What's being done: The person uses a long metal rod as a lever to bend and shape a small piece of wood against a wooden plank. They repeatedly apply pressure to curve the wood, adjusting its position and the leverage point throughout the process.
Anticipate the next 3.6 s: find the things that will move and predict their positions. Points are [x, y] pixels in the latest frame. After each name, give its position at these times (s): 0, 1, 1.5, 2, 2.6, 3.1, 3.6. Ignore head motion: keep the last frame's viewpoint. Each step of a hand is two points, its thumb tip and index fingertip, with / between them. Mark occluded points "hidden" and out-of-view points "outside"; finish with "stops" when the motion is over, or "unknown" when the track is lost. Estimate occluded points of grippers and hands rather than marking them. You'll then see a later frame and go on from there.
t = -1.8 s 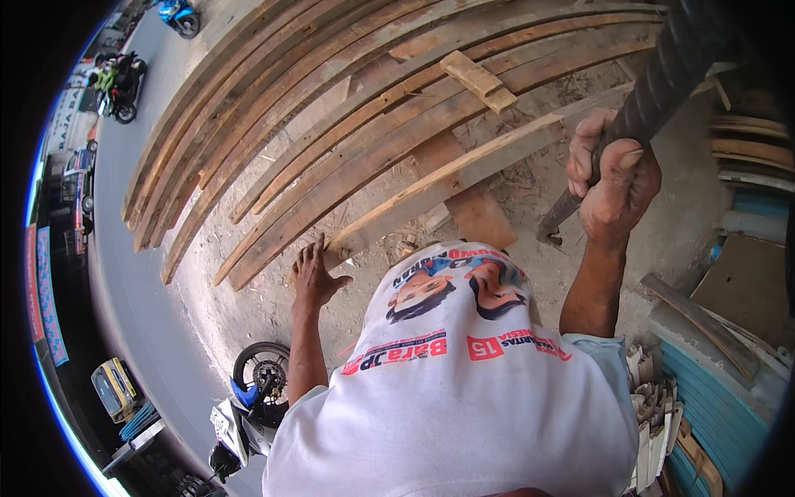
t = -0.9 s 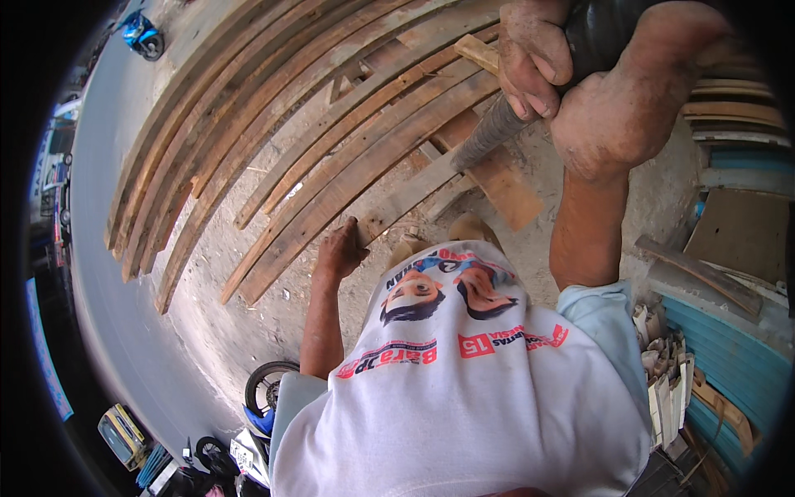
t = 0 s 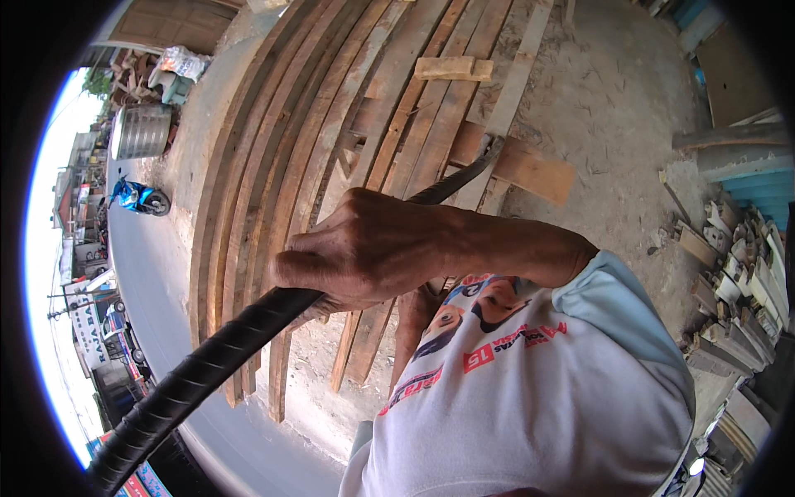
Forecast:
ribbed steel crowbar: [311, 283] [330, 36] [263, 259] [328, 252] [331, 231] [340, 227] [367, 295]
small wooden block: [453, 68] [453, 68] [453, 68] [440, 71] [535, 136] [473, 188] [450, 173]
long pale wooden plank: [499, 130] [485, 164] [493, 119] stops
left hand: [443, 293]/[424, 264] [438, 287]/[429, 266] [173, 382]/[141, 256] [153, 441]/[145, 393] [115, 433]/[117, 384] [112, 462]/[108, 415] outside/[282, 484]
right hand: [304, 322]/[306, 274] [259, 85]/[256, 13] [276, 272]/[275, 237] [439, 76]/[451, 44] [543, 160]/[553, 146] [481, 211]/[495, 175] [455, 196]/[478, 169]

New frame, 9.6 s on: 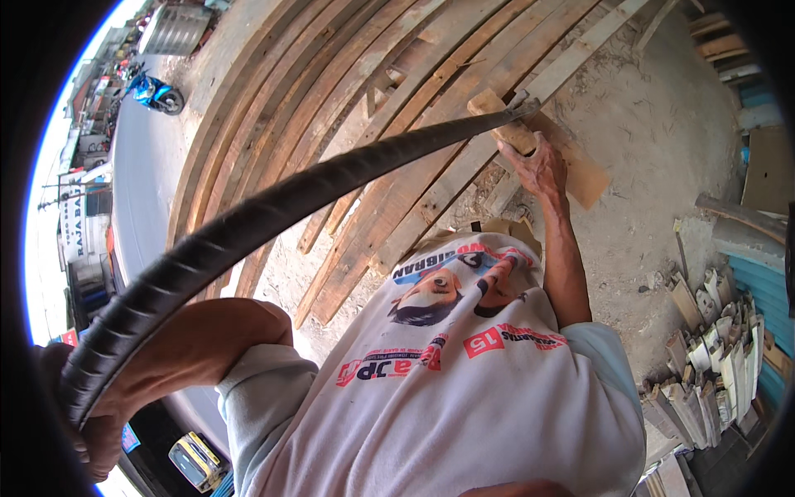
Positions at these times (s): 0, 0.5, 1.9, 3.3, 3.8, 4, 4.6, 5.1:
ribbed steel crowbar: hidden hidden [407, 248] [336, 415] [663, 18] [680, 94] [660, 90] [651, 58]
small wooden block: [503, 123] [505, 118] [565, 138] [491, 50] stops
long pale wooden plank: [534, 94] [534, 94] [534, 94] [534, 94] [543, 122] [541, 112] [537, 108] [521, 97]
right hand: [498, 149]/[532, 139] [505, 147]/[533, 140] [577, 160]/[588, 126] [449, 267]/[410, 216] unknown

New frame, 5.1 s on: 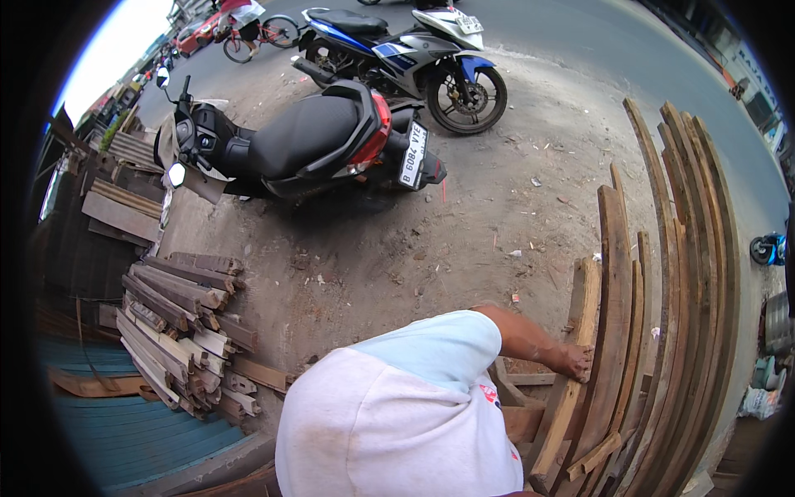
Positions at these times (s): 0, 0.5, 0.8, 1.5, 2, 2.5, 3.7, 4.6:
long pale wooden plank: [550, 441] [542, 464] [538, 469] [527, 485] [510, 493] [528, 478] [515, 458] [538, 462]
left hand: [577, 376]/[581, 376] [566, 371]/[573, 374] [561, 363]/[572, 372] [565, 352]/[586, 357] [547, 352]/[568, 352] [549, 386]/[581, 397] [545, 296]/[570, 302] [560, 297]/[580, 298]

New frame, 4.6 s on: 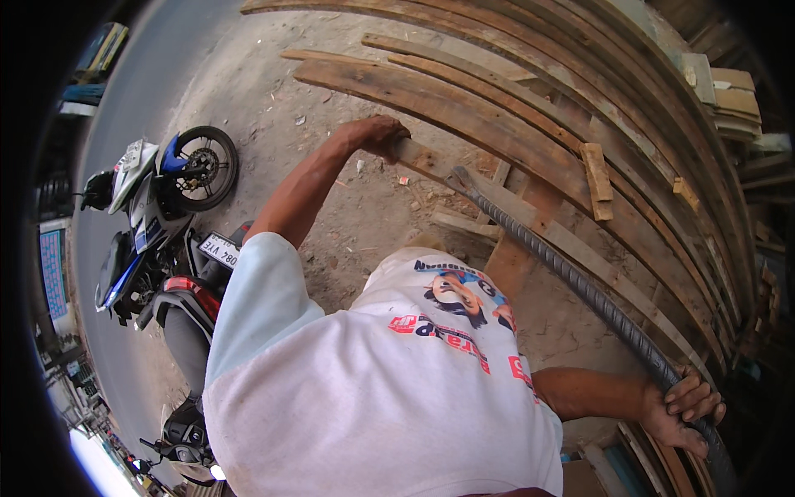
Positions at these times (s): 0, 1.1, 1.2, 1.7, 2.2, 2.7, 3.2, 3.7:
ribbed steel crowbar: [602, 306] [580, 309] [587, 306] [587, 294] [588, 282] [597, 268] [577, 267] [629, 223]
left hand: [391, 164]/[405, 136] [383, 163]/[402, 147] [384, 162]/[401, 147] [387, 164]/[405, 149] [383, 165]/[400, 151] [387, 163]/[401, 152] [377, 169]/[396, 155] [382, 170]/[402, 148]
right hand: [699, 457]/[715, 402] [679, 397]/[665, 382] [687, 399]/[675, 382] [694, 378]/[681, 363] [708, 390]/[694, 377] [715, 365]/[704, 355] [653, 328]/[643, 327] [756, 313]/[743, 296]

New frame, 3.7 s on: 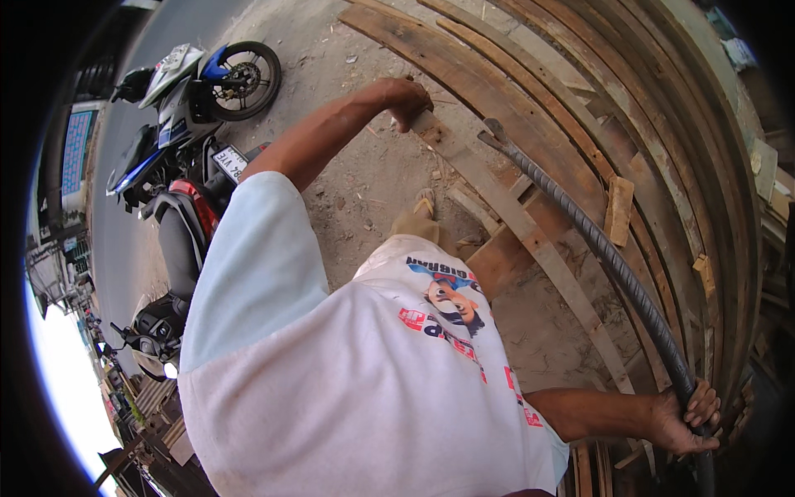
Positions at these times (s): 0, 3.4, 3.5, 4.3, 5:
ribbed steel crowbar: [627, 280] [635, 163] [635, 163] [708, 200] hidden
small wooden block: [619, 211] [619, 211] [619, 211] [581, 249] [458, 170]
long pale wooden plank: [553, 265] [572, 294] stops
left hand: [397, 130]/[426, 115] [571, 259]/[577, 219] [590, 262]/[596, 218] [546, 257]/[564, 207] [460, 203]/[435, 168]

